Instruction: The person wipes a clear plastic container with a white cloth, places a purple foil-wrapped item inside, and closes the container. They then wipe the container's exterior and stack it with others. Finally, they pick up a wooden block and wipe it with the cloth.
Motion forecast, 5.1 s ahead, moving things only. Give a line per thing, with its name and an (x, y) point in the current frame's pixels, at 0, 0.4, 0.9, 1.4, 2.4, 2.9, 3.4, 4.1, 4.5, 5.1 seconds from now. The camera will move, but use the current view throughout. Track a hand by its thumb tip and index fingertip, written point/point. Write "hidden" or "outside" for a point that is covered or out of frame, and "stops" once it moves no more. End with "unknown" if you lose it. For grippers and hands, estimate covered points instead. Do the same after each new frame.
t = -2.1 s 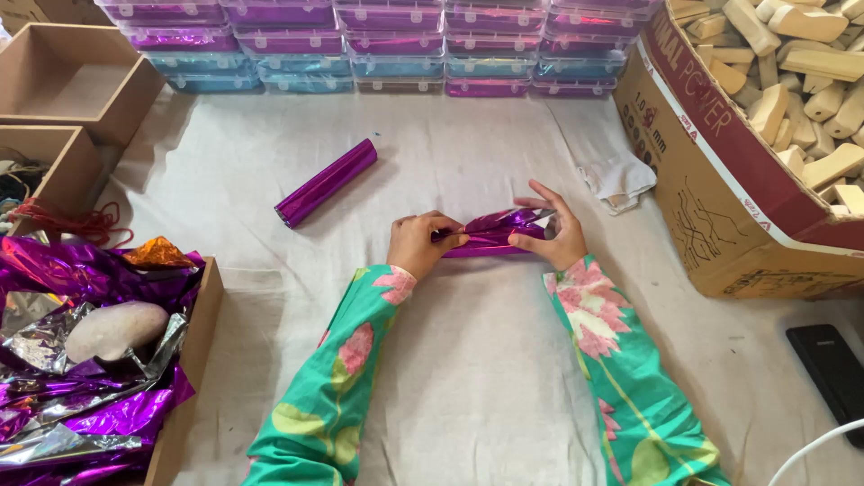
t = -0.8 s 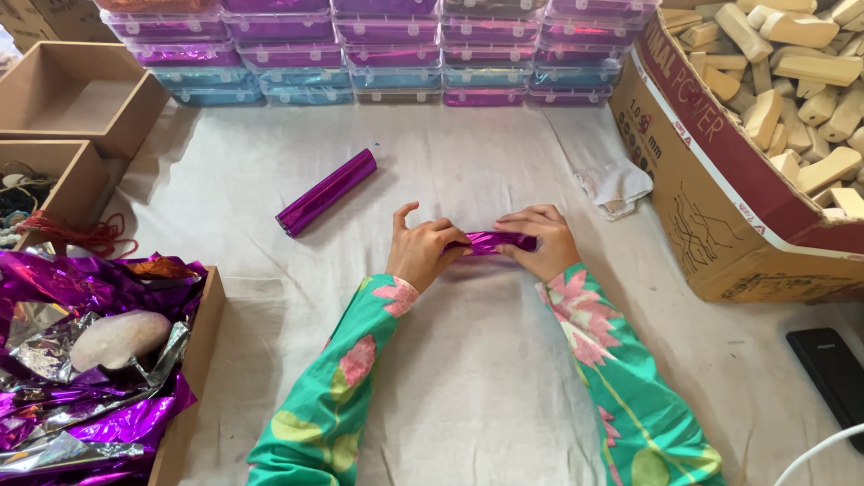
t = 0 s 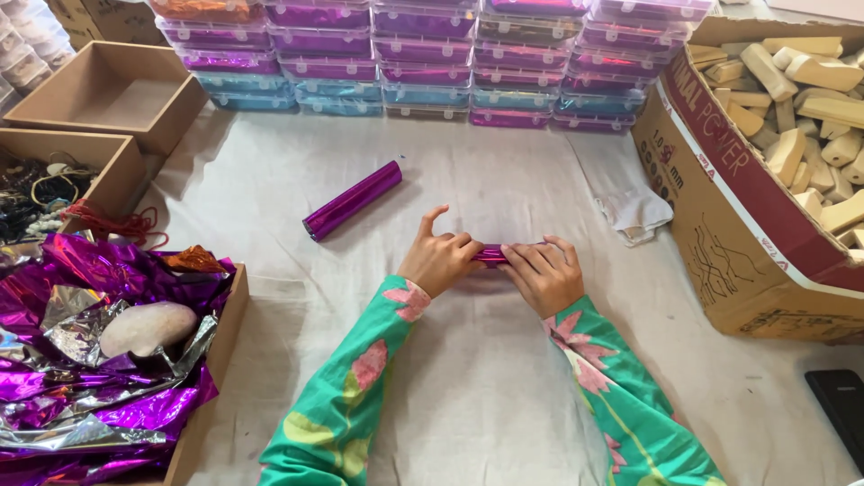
crinkled purple foil roll: (489, 255) (488, 258) (483, 270) (493, 270) (472, 258) (395, 228) (386, 217) (382, 219) (382, 212) (378, 204)
left hand: (484, 261)/(472, 252) (483, 259)/(475, 254) (479, 263)/(470, 257) (493, 289)/(479, 254) (465, 263)/(467, 248) (397, 247)/(383, 229) (389, 238)/(370, 212) (385, 241)/(367, 217) (381, 229)/(365, 208) (387, 207)/(372, 189)
right hand: (504, 264)/(508, 247) (506, 263)/(506, 244) (494, 286)/(501, 252) (493, 284)/(504, 251) (500, 272)/(515, 244) (507, 268)/(514, 238) stops

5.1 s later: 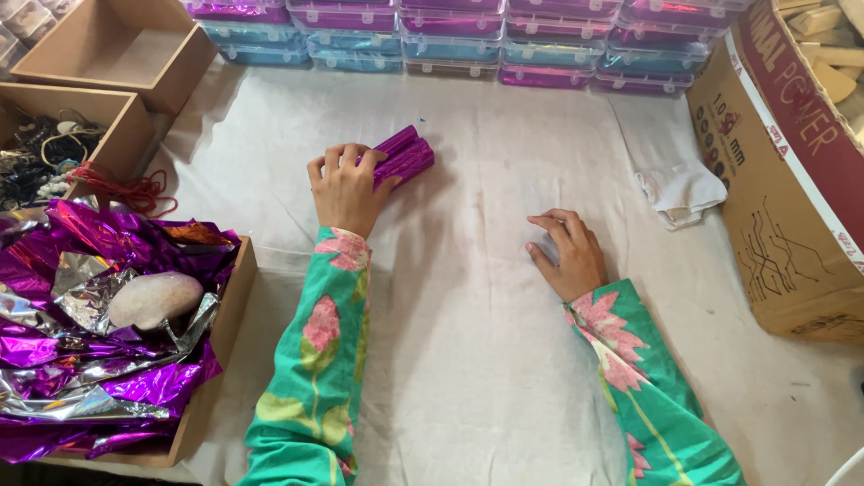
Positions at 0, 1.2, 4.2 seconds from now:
crinkled purple foil roll: (386, 175) (374, 190) (374, 190)
white cloth: (683, 193) (559, 216) (540, 264)
left hand: (397, 178)/(381, 158) (513, 249)/(498, 213) unknown
right hand: (532, 248)/(532, 221) (599, 204)/(604, 188) (554, 255)/(554, 224)

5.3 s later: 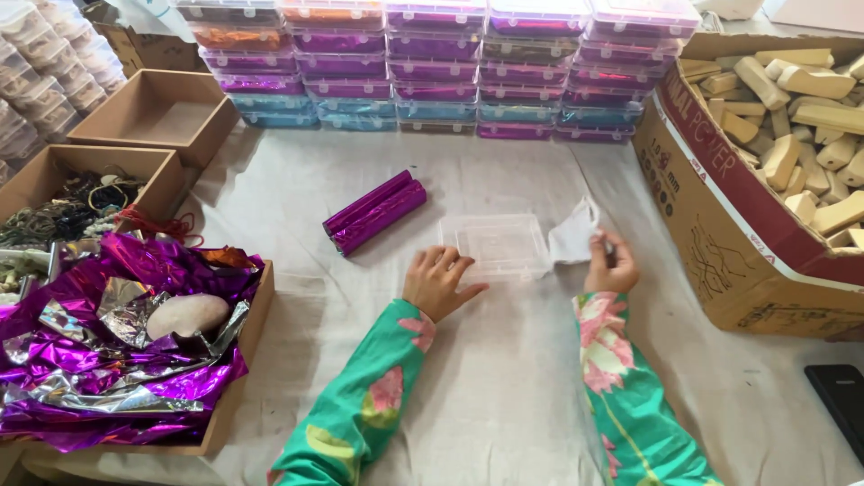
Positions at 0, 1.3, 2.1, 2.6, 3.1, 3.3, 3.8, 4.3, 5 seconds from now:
white cloth: (574, 234) (487, 263) (496, 243) (500, 245) (493, 249) (537, 235) (540, 229) (541, 236) (516, 247)
clear plastic hinged container: (499, 247) (507, 257) (515, 242) stops
left hand: (485, 284)/(466, 261) (469, 294)/(454, 234) (485, 293)/(452, 223) (482, 284)/(456, 221) (477, 285)/(458, 223) (487, 289)/(449, 221) stops
right hand: (596, 235)/(601, 230) (464, 273)/(476, 227) (470, 251)/(481, 207) (462, 262)/(465, 225) (452, 265)/(453, 232) (501, 241)/(499, 209) (500, 234)/(509, 200) (499, 239)/(505, 205) (477, 253)/(483, 214)

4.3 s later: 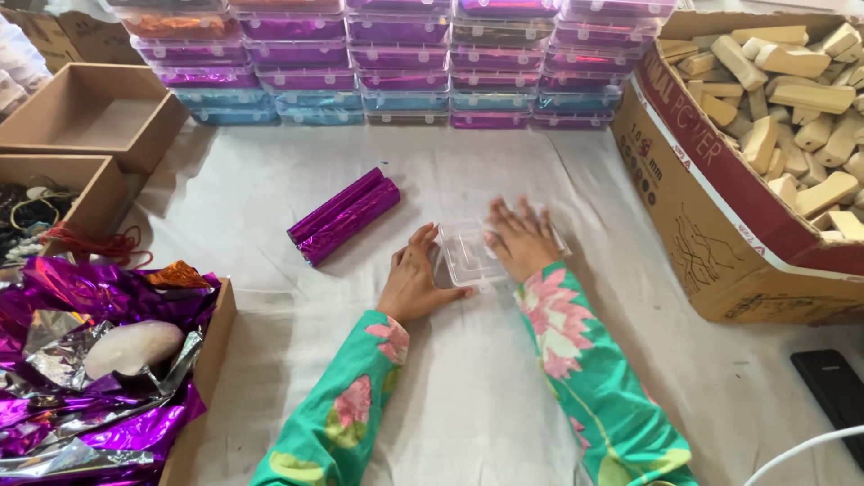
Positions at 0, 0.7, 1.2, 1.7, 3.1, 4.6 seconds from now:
white cloth: (524, 238) (498, 250) (498, 251) (511, 244) (496, 248) (482, 252)
right hand: (481, 243)/(486, 206) (458, 258)/(462, 216) (465, 255)/(472, 215) (472, 250)/(479, 210) (462, 258)/(463, 221) (446, 260)/(444, 218)

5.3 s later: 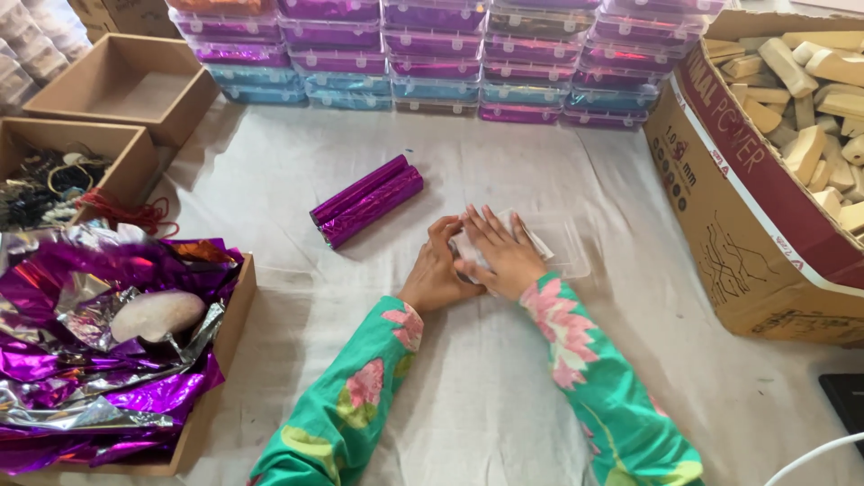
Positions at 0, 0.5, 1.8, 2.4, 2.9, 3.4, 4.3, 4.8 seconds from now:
white cloth: (505, 244) (532, 230) (583, 192) (536, 214) (525, 248) (514, 259) (486, 257) (507, 254)
left hand: (485, 288)/(454, 218) (488, 293)/(459, 220) (488, 292)/(478, 223) (488, 295)/(484, 248) (496, 300)/(478, 248) (494, 294)/(476, 231) stops
right hand: (461, 271)/(468, 215) (519, 242)/(513, 211) (586, 190)/(572, 161) (531, 243)/(526, 199) (532, 265)/(523, 217) (510, 262)/(507, 252) (475, 272)/(491, 280) (508, 268)/(504, 259)

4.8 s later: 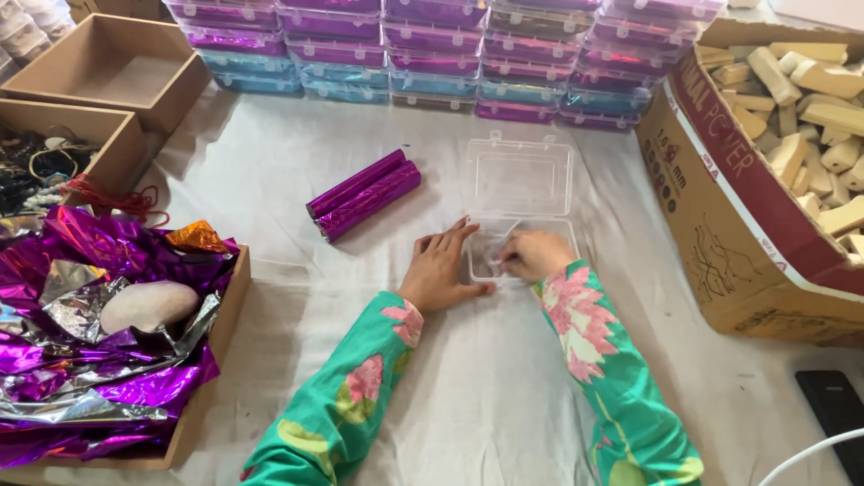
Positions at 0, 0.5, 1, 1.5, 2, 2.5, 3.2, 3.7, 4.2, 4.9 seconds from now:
white cloth: (502, 251) (517, 254) (517, 249) (521, 249) (541, 270) (492, 243) (518, 261) (491, 264) (507, 255) (523, 251)
right hand: (503, 265)/(500, 255) (529, 258)/(521, 251) (525, 247)/(509, 238) (528, 256)/(513, 252) (539, 262)/(526, 269) (498, 252)/(483, 242) (532, 271)/(522, 265) (488, 274)/(479, 265) (513, 271)/(501, 263) (527, 259)/(520, 252)

